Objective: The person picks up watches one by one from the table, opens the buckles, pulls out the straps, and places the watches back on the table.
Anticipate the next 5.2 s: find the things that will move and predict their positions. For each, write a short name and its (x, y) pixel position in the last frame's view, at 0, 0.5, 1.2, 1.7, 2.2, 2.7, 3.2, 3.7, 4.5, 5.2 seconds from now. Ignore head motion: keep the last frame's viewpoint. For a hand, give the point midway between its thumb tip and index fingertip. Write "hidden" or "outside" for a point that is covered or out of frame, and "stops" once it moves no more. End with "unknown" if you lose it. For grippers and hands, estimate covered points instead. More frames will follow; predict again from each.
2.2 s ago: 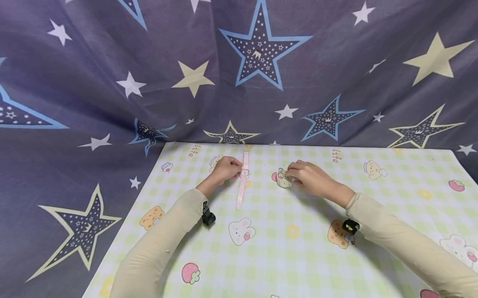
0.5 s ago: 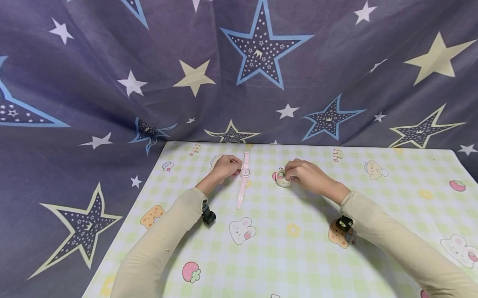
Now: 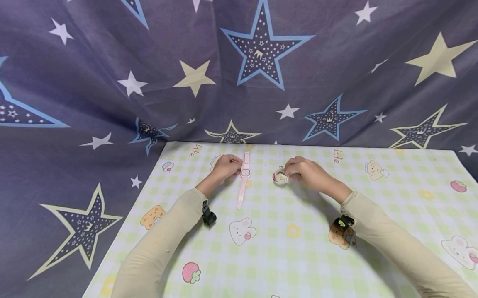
cream strap wristwatch: (282, 176) (283, 168) (283, 158) (289, 149) (288, 150) (284, 155) (282, 156) (285, 154) (288, 151) (287, 149)
left hand: (236, 163) (239, 162) (256, 152) (271, 144) (269, 142) (271, 149) stops
right hand: (281, 177) (282, 169) (282, 159) (289, 152) (289, 151) (285, 157) (283, 160) (283, 146) stops

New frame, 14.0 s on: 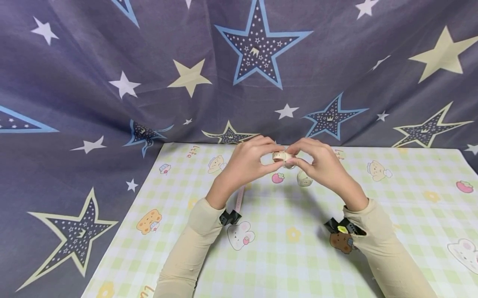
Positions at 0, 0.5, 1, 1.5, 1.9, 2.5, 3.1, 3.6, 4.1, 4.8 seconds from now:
left hand: (279, 156) (278, 156) (273, 153) (269, 151) (268, 155) (269, 151) (270, 148) (269, 146) (273, 150) (273, 149)

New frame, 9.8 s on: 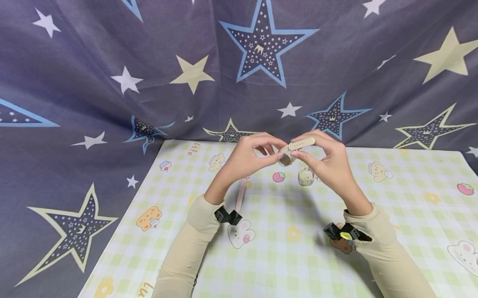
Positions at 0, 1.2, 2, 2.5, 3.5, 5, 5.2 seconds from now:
cream strap wristwatch: (291, 151) (286, 153) (285, 152) (285, 152) (283, 151) (288, 158) (288, 161)
left hand: (278, 151) (272, 149) (271, 149) (270, 149) (267, 148) (275, 154) (276, 158)
right hand: (286, 150) (290, 147) (290, 147) (290, 147) (292, 146) (299, 147) (298, 146)

